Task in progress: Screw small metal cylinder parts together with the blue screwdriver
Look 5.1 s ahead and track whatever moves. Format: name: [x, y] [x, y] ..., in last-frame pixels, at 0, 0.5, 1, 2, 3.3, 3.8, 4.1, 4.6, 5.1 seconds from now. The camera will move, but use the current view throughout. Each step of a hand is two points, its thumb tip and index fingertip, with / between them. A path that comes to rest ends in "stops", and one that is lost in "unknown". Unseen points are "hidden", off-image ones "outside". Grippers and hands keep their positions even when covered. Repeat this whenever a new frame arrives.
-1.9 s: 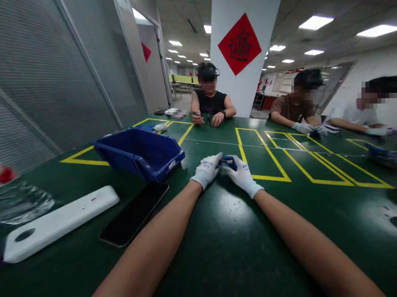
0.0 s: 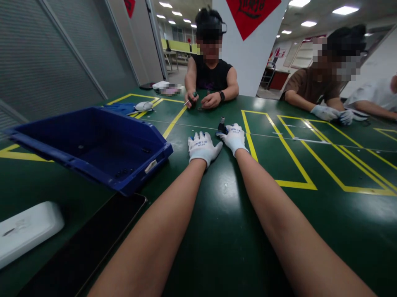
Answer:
black cylinder housing with silver tip: [222, 126] [223, 122] [222, 124] [303, 150] hidden [355, 161] [336, 162] [327, 165] [231, 171]
round metal base with thin shaft: [220, 134] hidden hidden hidden [334, 181] [334, 181] [326, 180] [286, 184] [231, 190]
left hand: [222, 142]/[207, 133] [222, 141]/[215, 136] [222, 142]/[215, 137] [223, 162]/[217, 152] [224, 172]/[217, 159] [224, 172]/[218, 158] [224, 172]/[218, 159] [224, 172]/[217, 159] [243, 189]/[237, 168]
right hand: [218, 133]/[225, 130] [216, 123]/[220, 122] [215, 127]/[221, 123] [293, 151]/[301, 151] unknown

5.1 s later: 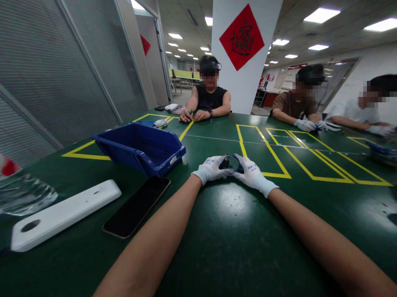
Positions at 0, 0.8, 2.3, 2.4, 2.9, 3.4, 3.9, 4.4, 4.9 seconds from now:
black cylinder housing with silver tip: [226, 161] [222, 157] [223, 153] [223, 152] [223, 152] [212, 143] [200, 146] [204, 147] [206, 147]
round metal base with thin shaft: [225, 169] hidden hidden hidden [223, 163] stops
left hand: [234, 170]/[230, 160] [229, 165]/[223, 150] [229, 156]/[225, 151] [229, 156]/[225, 151] [229, 154]/[227, 150] [218, 141]/[217, 141] [206, 142]/[206, 147] [211, 145]/[209, 150] [213, 145]/[212, 148]
right hand: [232, 172]/[234, 154] [291, 156]/[294, 160] [286, 160]/[292, 162] [284, 160]/[290, 162] [280, 161]/[285, 161] [281, 160]/[285, 161] [236, 158]/[237, 148] [226, 155]/[225, 145] [219, 168]/[223, 153]

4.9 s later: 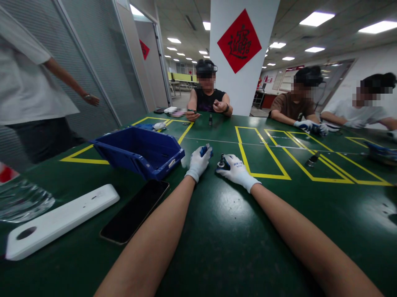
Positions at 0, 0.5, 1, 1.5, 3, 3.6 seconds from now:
black cylinder housing with silver tip: [205, 150] [220, 155] [222, 159] [224, 155] [218, 135] [255, 140]
left hand: [212, 148]/[211, 150] [226, 157]/[227, 153] [225, 164]/[223, 157] [218, 157]/[212, 149] [218, 149]/[213, 145] [216, 152]/[213, 151]
right hand: [218, 171]/[221, 156] [219, 170]/[221, 162] [220, 168]/[226, 164] [221, 161]/[224, 157] [214, 138]/[218, 134] [249, 141]/[256, 139]

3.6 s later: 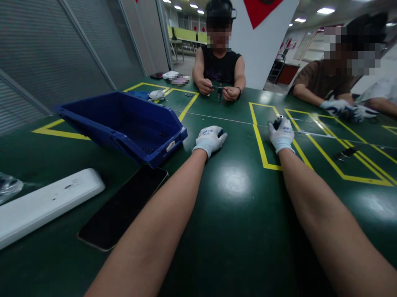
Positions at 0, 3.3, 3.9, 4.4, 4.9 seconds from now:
black cylinder housing with silver tip: [278, 123] hidden hidden [320, 155] [235, 151]
round metal base with thin shaft: hidden [339, 168] [339, 168] [316, 166] [285, 162]
left hand: [228, 135]/[223, 133] [229, 150]/[224, 143] [228, 150]/[223, 143] [234, 152]/[227, 143] [240, 161]/[241, 146]

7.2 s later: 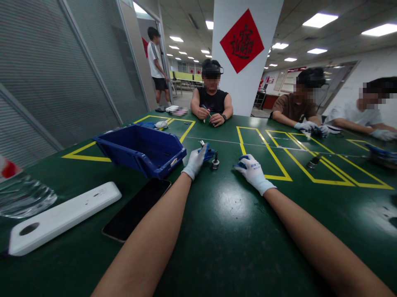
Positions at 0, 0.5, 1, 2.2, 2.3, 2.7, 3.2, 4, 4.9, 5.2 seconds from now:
black cylinder housing with silver tip: [203, 146] [202, 146] [204, 146] [208, 147] [207, 147] [206, 147] [217, 153] [219, 156] stops
left hand: [209, 143]/[211, 149] [206, 142]/[210, 148] [207, 143]/[211, 149] [213, 147]/[212, 154] [212, 146]/[212, 154] [213, 147]/[215, 147] [224, 157]/[223, 154] [222, 165]/[218, 159] [223, 160]/[220, 155] [222, 161]/[222, 155]
right hand: [235, 166]/[238, 165] [230, 164]/[229, 154] [221, 155]/[221, 146] [217, 157]/[215, 144] [216, 158]/[217, 144] [214, 165]/[218, 157] [215, 167]/[221, 160] stops

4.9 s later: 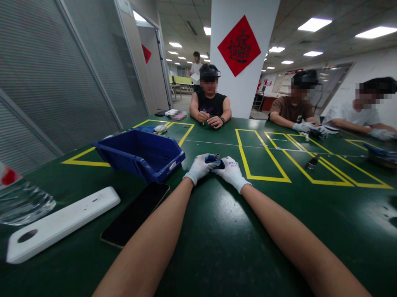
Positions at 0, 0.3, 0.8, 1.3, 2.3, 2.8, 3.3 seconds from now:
black cylinder housing with silver tip: [218, 160] [218, 160] [217, 160] [219, 145] [218, 137] [221, 136] [254, 144]
round metal base with thin shaft: hidden hidden [216, 166] [218, 150] hidden hidden hidden
left hand: [221, 163]/[219, 158] [220, 164]/[220, 157] [211, 153]/[210, 151] [213, 156]/[205, 150] [215, 151]/[210, 147] [215, 151]/[211, 147] [215, 154]/[213, 151]
right hand: [213, 169]/[220, 166] [213, 170]/[219, 165] [213, 167]/[219, 163] [216, 150]/[221, 147] [213, 139]/[218, 136] [216, 137]/[221, 136] [249, 146]/[255, 146]

